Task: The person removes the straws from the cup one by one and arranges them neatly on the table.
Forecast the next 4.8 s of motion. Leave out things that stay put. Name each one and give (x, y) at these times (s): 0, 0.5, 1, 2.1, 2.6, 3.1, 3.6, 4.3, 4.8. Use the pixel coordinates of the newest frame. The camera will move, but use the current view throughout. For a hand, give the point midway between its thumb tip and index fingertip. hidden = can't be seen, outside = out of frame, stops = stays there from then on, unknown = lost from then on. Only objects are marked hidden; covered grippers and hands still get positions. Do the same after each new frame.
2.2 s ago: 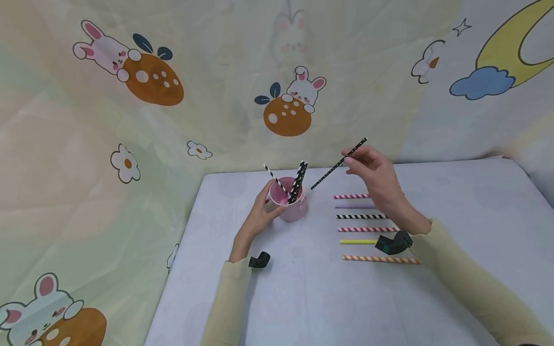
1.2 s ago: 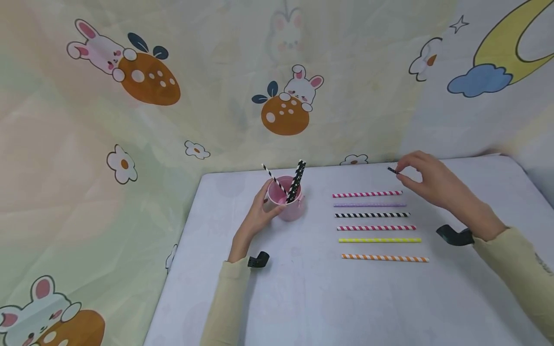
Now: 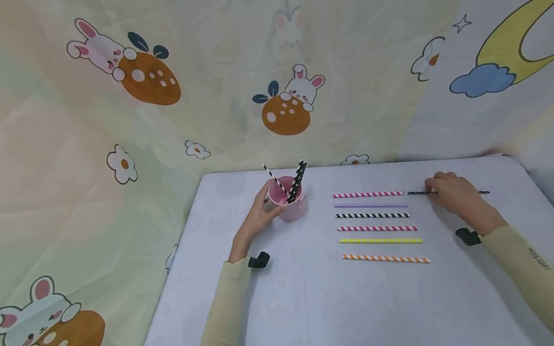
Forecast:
right hand: (435, 194) (435, 194) (434, 194) (382, 176) (352, 176) (323, 181) (306, 182) (301, 182) (299, 179)

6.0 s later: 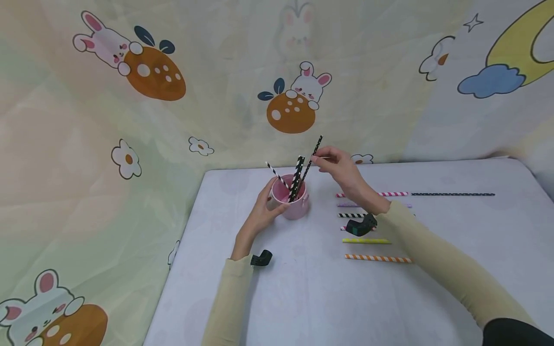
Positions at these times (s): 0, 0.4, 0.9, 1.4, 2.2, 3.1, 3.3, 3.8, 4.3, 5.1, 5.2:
black straw with small white dots: (309, 165) (320, 156) (353, 159) (388, 173) (448, 200) (458, 206) (460, 207) (458, 206) stops
right hand: (315, 157) (328, 147) (362, 151) (396, 166) (436, 198) (446, 209) stops

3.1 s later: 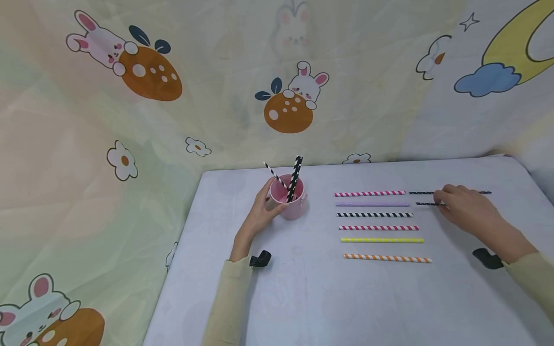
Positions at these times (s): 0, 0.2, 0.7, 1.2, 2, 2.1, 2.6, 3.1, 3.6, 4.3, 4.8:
right hand: (444, 207) (443, 208) (441, 206) (441, 205) (441, 206) (441, 206) (441, 206) (431, 203) (404, 192) (354, 174) (309, 173)

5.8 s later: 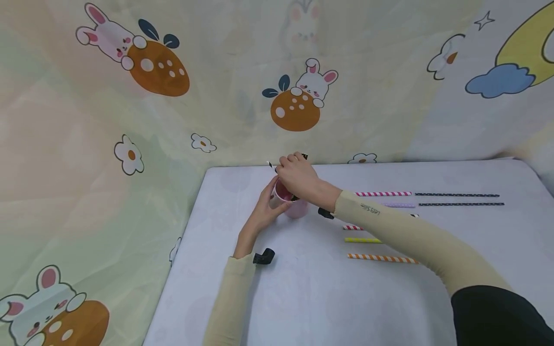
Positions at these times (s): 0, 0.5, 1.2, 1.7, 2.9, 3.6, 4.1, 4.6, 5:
white straw with black stripes: (282, 177) (281, 177) (282, 173) (303, 156) (406, 182) (454, 201) (466, 215) stops
right hand: (285, 175) (281, 175) (278, 166) (305, 148) (410, 182) (440, 207) (455, 218) stops

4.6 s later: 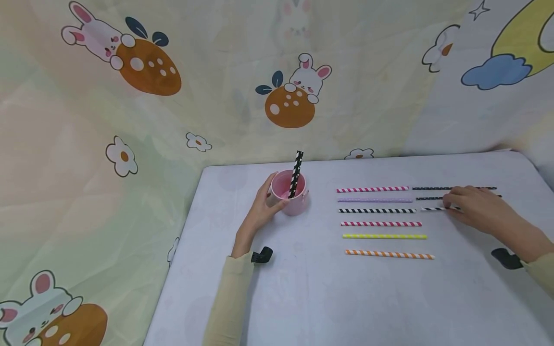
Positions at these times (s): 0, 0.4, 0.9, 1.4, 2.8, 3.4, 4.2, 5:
right hand: (453, 212) (452, 212) (453, 213) (453, 213) (382, 177) (344, 171) (306, 169) (299, 170)

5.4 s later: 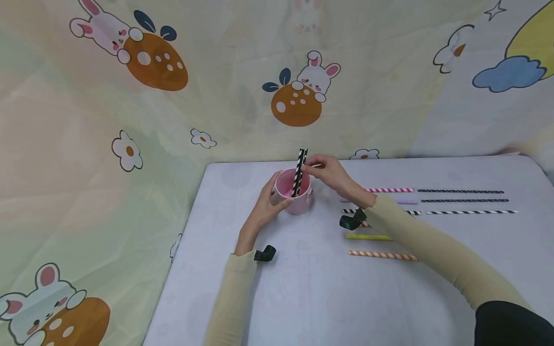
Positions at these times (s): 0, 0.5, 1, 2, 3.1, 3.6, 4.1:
black straw with bold white pattern: (302, 172) (306, 166) (331, 146) (431, 196) (479, 226) stops
right hand: (305, 167) (311, 157) (338, 136) (423, 192) (461, 232) stops

